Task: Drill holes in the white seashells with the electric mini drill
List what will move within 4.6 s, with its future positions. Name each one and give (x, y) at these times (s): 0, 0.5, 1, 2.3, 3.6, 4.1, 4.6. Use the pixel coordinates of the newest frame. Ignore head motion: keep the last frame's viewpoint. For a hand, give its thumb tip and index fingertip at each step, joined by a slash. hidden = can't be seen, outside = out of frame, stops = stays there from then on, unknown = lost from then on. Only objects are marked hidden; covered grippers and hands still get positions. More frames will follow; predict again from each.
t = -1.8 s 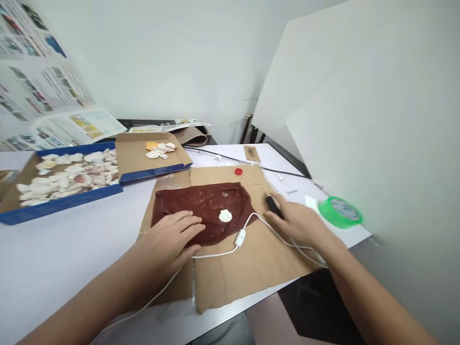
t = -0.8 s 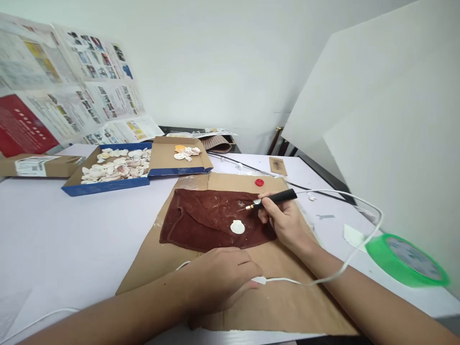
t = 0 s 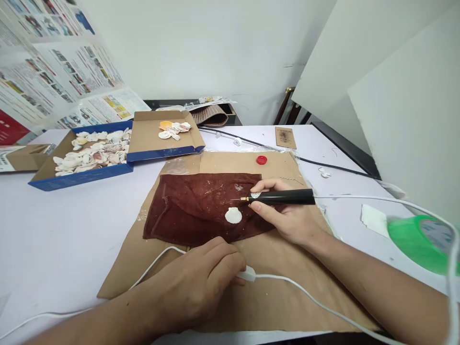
black electric mini drill: (282, 196) (291, 197) (293, 200) (291, 205) (264, 189) (283, 188) (306, 237)
white seashell: (234, 216) (234, 216) (234, 216) (234, 215) (206, 190) (203, 193) (203, 193)
brown cloth: (210, 208) (210, 208) (210, 208) (210, 208) (218, 209) (221, 209) (215, 203)
white power cord with inline switch: (246, 274) (242, 270) (242, 277) (246, 290) stops
left hand: (235, 266)/(242, 274) (231, 267)/(234, 279) (233, 273)/(235, 284) (240, 252)/(238, 222) (201, 189)/(208, 185) (177, 199)/(181, 202) (145, 231)/(156, 236)
right hand: (250, 201)/(254, 195) (249, 199)/(258, 195) (250, 201)/(257, 197) (247, 201)/(253, 199) (225, 183)/(236, 177) (245, 181)/(244, 174) (276, 224)/(263, 228)

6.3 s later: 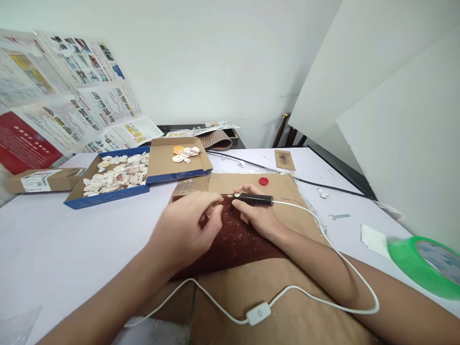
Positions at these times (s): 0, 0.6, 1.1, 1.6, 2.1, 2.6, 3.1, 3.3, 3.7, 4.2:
black electric mini drill: (253, 199) (249, 214) (247, 213) (246, 214) (244, 210) (246, 213) (247, 212) (247, 213) (246, 220) (246, 212)
left hand: (219, 212)/(218, 203) (212, 216)/(214, 204) (211, 216)/(216, 206) (208, 214)/(217, 204) (208, 213)/(215, 203) stops
right hand: (230, 201)/(236, 196) (224, 214)/(232, 211) (225, 213)/(231, 212) (223, 215)/(229, 212) (224, 215)/(225, 211) (225, 211)/(232, 211) (226, 210)/(233, 213) stops

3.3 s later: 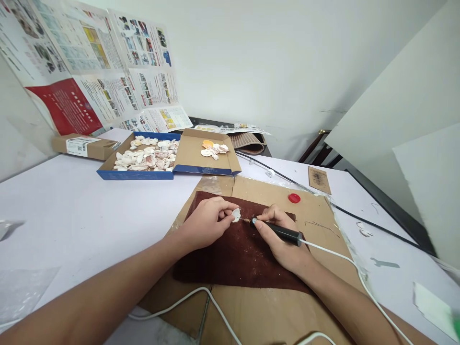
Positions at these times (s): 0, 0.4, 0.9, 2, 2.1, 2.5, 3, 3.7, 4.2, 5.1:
black electric mini drill: (277, 230) (274, 238) (276, 229) (267, 242) (273, 226) (271, 245) (274, 232) (272, 237) (275, 231) (267, 243)
right hand: (253, 220)/(260, 225) (252, 222)/(260, 229) (252, 222)/(262, 228) (249, 228)/(260, 233) (251, 225)/(260, 231) (248, 228)/(260, 232) (250, 227)/(262, 232) (250, 225)/(259, 231) (249, 227)/(258, 233) (247, 229)/(259, 235)

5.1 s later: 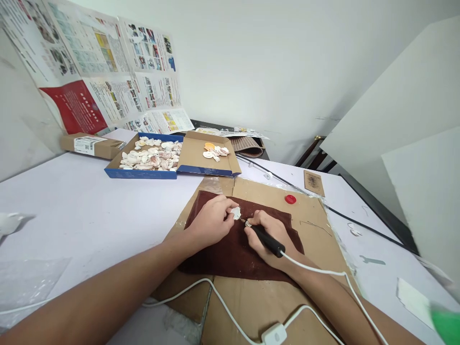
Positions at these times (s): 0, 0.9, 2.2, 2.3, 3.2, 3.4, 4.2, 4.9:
black electric mini drill: (265, 239) (260, 241) (267, 239) (265, 240) (274, 224) (273, 229) (265, 238) (273, 223)
right hand: (247, 226)/(258, 232) (245, 229)/(256, 234) (248, 229)/(260, 233) (246, 230)/(257, 234) (252, 216)/(260, 223) (250, 219)/(259, 225) (246, 227)/(259, 232) (252, 215)/(262, 222)

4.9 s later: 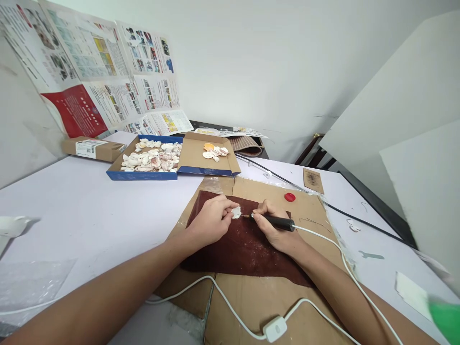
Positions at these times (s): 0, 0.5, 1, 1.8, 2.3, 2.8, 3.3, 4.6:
black electric mini drill: (273, 220) (270, 229) (268, 227) (272, 228) (268, 233) (274, 222) (271, 227) (272, 226)
right hand: (253, 213)/(262, 220) (249, 221)/(262, 226) (247, 219)/(258, 225) (250, 219)/(261, 225) (247, 222)/(261, 229) (252, 214)/(261, 221) stops

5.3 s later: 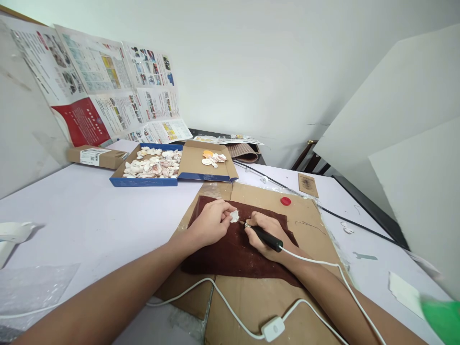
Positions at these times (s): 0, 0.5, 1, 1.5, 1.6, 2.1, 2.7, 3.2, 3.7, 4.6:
black electric mini drill: (264, 236) (268, 229) (269, 229) (264, 236) (263, 234) (268, 224) (267, 230) (266, 233) (264, 233) (256, 246)
right hand: (247, 227)/(259, 233) (247, 221)/(258, 228) (248, 221)/(259, 227) (246, 226)/(259, 233) (245, 225)/(258, 232) (249, 218)/(254, 225) (247, 222)/(258, 228) (247, 224)/(259, 230) (245, 225)/(257, 231) (244, 232)/(247, 241)

